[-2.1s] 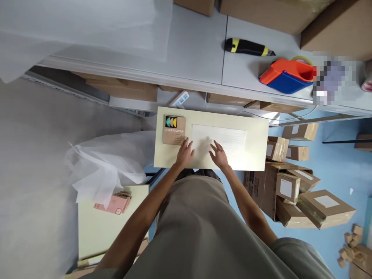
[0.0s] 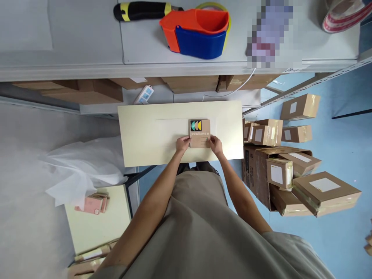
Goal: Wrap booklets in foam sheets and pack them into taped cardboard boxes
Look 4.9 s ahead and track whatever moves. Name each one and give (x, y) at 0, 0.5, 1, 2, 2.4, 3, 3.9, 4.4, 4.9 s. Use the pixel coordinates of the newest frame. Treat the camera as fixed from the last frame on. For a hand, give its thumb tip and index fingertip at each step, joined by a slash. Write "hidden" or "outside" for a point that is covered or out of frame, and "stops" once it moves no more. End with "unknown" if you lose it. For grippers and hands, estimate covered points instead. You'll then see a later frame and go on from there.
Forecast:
brown booklet with colourful logo: (199, 133) (200, 132) (200, 132) (200, 132) (200, 132) (199, 131) (196, 137) (182, 144) (161, 143)
white foam sheet: (183, 133) (182, 134) (181, 134) (203, 129) (202, 129) (203, 129) (198, 133) (184, 142) (162, 142)
left hand: (191, 139)/(192, 137) (163, 140)/(158, 137) (167, 137)/(164, 138) (214, 140)/(214, 137) (210, 143)/(214, 136) (197, 138)/(197, 130) (191, 140)/(189, 137) (172, 156)/(173, 146) (150, 149)/(152, 148)
right hand: (207, 138)/(207, 138) (211, 138)/(213, 137) (210, 137)/(211, 136) (214, 132)/(216, 140) (214, 135)/(213, 128) (208, 137)/(208, 132) (207, 138)/(207, 134) (195, 152)/(196, 147) (174, 143)/(178, 138)

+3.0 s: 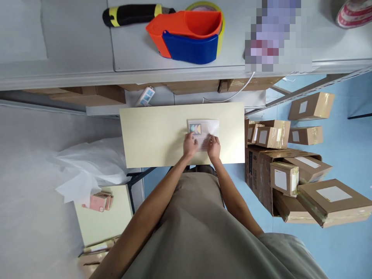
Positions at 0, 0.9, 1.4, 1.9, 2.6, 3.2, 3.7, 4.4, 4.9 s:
brown booklet with colourful logo: (199, 134) (195, 142) (179, 150) (158, 149) (135, 130) (127, 128) (133, 132) stops
white foam sheet: (203, 133) (196, 138) (180, 149) (161, 147) (135, 129) (127, 126) (132, 130) stops
left hand: (197, 141)/(197, 133) (188, 146)/(187, 142) (168, 164)/(170, 152) (146, 155)/(150, 153) (124, 136)/(128, 134) (128, 140)/(128, 133) (113, 188)/(112, 179) (113, 263)/(111, 248) outside
right hand: (208, 141)/(208, 135) (206, 143)/(207, 138) (191, 160)/(193, 154) (171, 149)/(176, 143) (146, 131)/(147, 130) (134, 138)/(136, 133) (120, 184)/(125, 177) (116, 264)/(122, 248) (119, 278)/(124, 267)

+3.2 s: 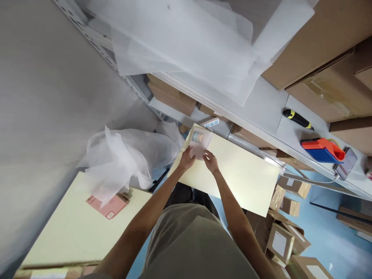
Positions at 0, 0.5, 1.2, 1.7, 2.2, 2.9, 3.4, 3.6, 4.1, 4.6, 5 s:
left hand: (198, 155)/(196, 147) (183, 201)/(179, 189) outside outside outside outside unknown
right hand: (203, 155)/(202, 150) (196, 200)/(193, 192) outside outside outside outside outside outside outside outside outside

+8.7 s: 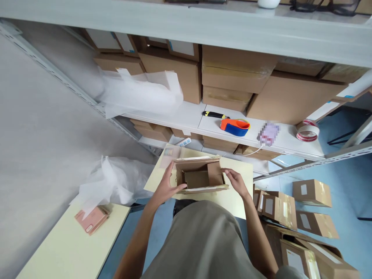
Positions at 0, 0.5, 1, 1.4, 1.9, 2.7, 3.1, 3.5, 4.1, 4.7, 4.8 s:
cardboard box with white labels: (199, 175) (200, 173) (214, 172) (217, 173) (216, 172) (212, 168) stops
orange and blue tape dispenser: (235, 127) (235, 127) (235, 127) (235, 127) (235, 127) (232, 130) (222, 158) (220, 166) (219, 173) (213, 180) (216, 181)
left hand: (185, 184)/(173, 160) (181, 177)/(177, 172) (195, 171)/(195, 165) (198, 171)/(199, 165) (197, 166)/(198, 163) (220, 143)/(222, 139) (214, 170)/(212, 167) (206, 175)/(206, 169) (204, 169)/(205, 168) (199, 168)/(200, 171) (195, 168)/(197, 172)
right hand: (225, 172)/(221, 172) (221, 170)/(220, 165) (235, 174)/(237, 172) (236, 173)/(238, 174) (236, 170)/(240, 165) (228, 134)/(234, 127) (216, 165)/(221, 159) (211, 176)/(215, 169) (215, 185)/(220, 177) (210, 182)/(220, 183) (211, 182)/(223, 183)

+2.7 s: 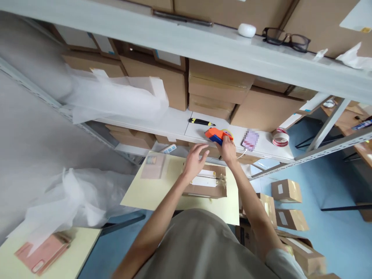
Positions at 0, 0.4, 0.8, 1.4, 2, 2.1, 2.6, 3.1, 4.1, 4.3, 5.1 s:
cardboard box with white labels: (206, 181) (206, 181) (206, 181) (206, 181) (206, 181) (206, 181) (206, 181) (206, 181) (191, 183) (190, 181) (182, 179)
orange and blue tape dispenser: (218, 137) (209, 165) (206, 173) (206, 181) (200, 188) (202, 188) (208, 168) (192, 163) (192, 169) (186, 170) (177, 174)
left hand: (208, 151)/(209, 146) (202, 178)/(200, 175) (194, 184)/(194, 177) (192, 179)/(194, 177) (186, 177)/(188, 180) (182, 177)/(184, 181) (175, 172)/(176, 178) (184, 175)/(183, 177) (189, 184)/(189, 170) (190, 183)/(191, 171) (180, 187)/(184, 177)
right hand: (215, 141)/(220, 135) (204, 173)/(209, 167) (199, 184)/(203, 177) (204, 194)/(208, 184) (198, 191)/(208, 191) (199, 191)/(211, 191) (199, 168)/(213, 171) (179, 163)/(198, 168) (178, 166)/(198, 173) (174, 167)/(192, 175) (167, 172)/(186, 176)

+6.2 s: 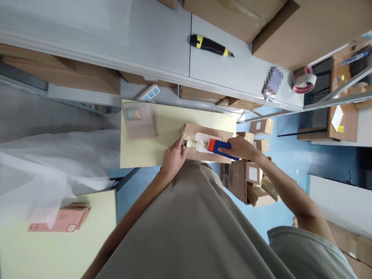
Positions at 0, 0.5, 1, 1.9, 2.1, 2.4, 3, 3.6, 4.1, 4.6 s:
cardboard box with white labels: (206, 143) (207, 143) (207, 142) (194, 138) (195, 138) (196, 136) (201, 137) stops
orange and blue tape dispenser: (223, 149) (221, 148) (219, 148) (240, 143) (231, 141) (225, 141) (246, 109) (239, 75) (242, 76) (242, 76)
left hand: (184, 147)/(184, 135) (190, 139)/(187, 134) (190, 136)/(185, 134) (172, 135)/(167, 134) (173, 135)/(168, 134) (174, 134)/(169, 133) (227, 111)/(225, 98) (227, 109)/(228, 99) (181, 138)/(175, 132) (178, 140)/(172, 132)
right hand: (217, 149)/(229, 152) (220, 148)/(227, 149) (221, 147)/(227, 149) (242, 143)/(246, 143) (234, 143)/(238, 141) (225, 142)/(227, 142) (253, 116)/(254, 110) (250, 88)/(250, 76) (217, 140)/(221, 133) (224, 138)/(221, 135)

